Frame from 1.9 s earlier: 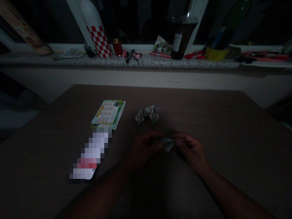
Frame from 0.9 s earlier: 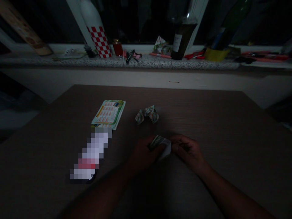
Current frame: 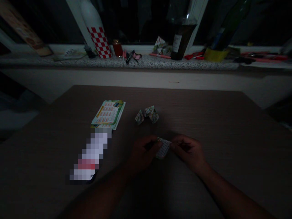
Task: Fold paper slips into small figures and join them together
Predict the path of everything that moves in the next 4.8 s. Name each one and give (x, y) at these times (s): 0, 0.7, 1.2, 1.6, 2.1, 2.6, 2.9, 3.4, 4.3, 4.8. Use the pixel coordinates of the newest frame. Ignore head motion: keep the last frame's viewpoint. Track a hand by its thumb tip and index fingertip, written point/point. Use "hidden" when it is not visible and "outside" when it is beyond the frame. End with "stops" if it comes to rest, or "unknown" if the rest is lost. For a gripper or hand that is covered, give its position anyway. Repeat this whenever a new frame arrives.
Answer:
small printed paper slip: (162, 147) (165, 145) (167, 147) (168, 148) (166, 148) (168, 152) (167, 150) (169, 150) (159, 142) (166, 146)
left hand: (162, 144)/(161, 146) (161, 146)/(164, 144) (163, 148)/(167, 146) (164, 149)/(167, 148) (166, 156)/(169, 156) (167, 159)/(167, 158) (157, 149)/(158, 150) (168, 157)/(170, 158) (151, 136)/(152, 137) (165, 158)/(165, 135)
right hand: (171, 144)/(171, 146) (175, 146)/(175, 148) (176, 147)/(177, 149) (177, 149)/(179, 152) (170, 157)/(170, 160) (170, 160)/(170, 163) (179, 156)/(179, 159) (173, 156)/(173, 160) (177, 145)/(176, 143) (175, 137)/(174, 135)

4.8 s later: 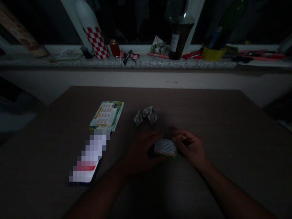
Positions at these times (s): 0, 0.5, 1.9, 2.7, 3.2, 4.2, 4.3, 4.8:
small printed paper slip: (165, 147) (165, 141) (166, 143) stops
left hand: (164, 159)/(163, 136) (168, 155)/(163, 136) (154, 146)/(161, 146) (155, 155)/(161, 153) (159, 146)/(157, 146) (158, 144)/(156, 144) (159, 144)/(156, 143) (160, 143)/(156, 144)
right hand: (174, 138)/(173, 136) (168, 150)/(170, 129) (169, 142)/(166, 125) (169, 152)/(161, 142) stops

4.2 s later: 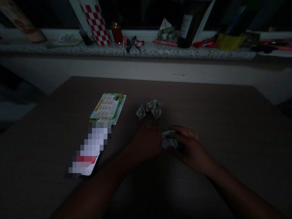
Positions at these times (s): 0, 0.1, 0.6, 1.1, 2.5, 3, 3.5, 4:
small printed paper slip: (168, 140) (168, 140) (168, 140) (168, 140) (168, 139) (165, 140) (168, 138) (172, 145)
left hand: (161, 140)/(159, 139) (162, 140)/(159, 139) (164, 139)/(159, 139) (162, 139)/(158, 139) (165, 145)/(159, 140) (149, 139)/(149, 138) (166, 145)/(165, 145) (169, 148)/(169, 149)
right hand: (171, 147)/(166, 137) (171, 148)/(166, 137) (171, 148)/(164, 138) (171, 148)/(164, 141) (172, 149)/(164, 142) (172, 150)/(164, 141) (174, 147)/(167, 142) (178, 152)/(173, 151)

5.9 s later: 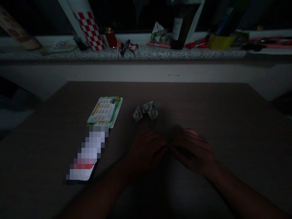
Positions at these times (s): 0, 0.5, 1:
right hand: (173, 149)/(173, 148) (174, 147)/(172, 145) (182, 136)/(183, 137)

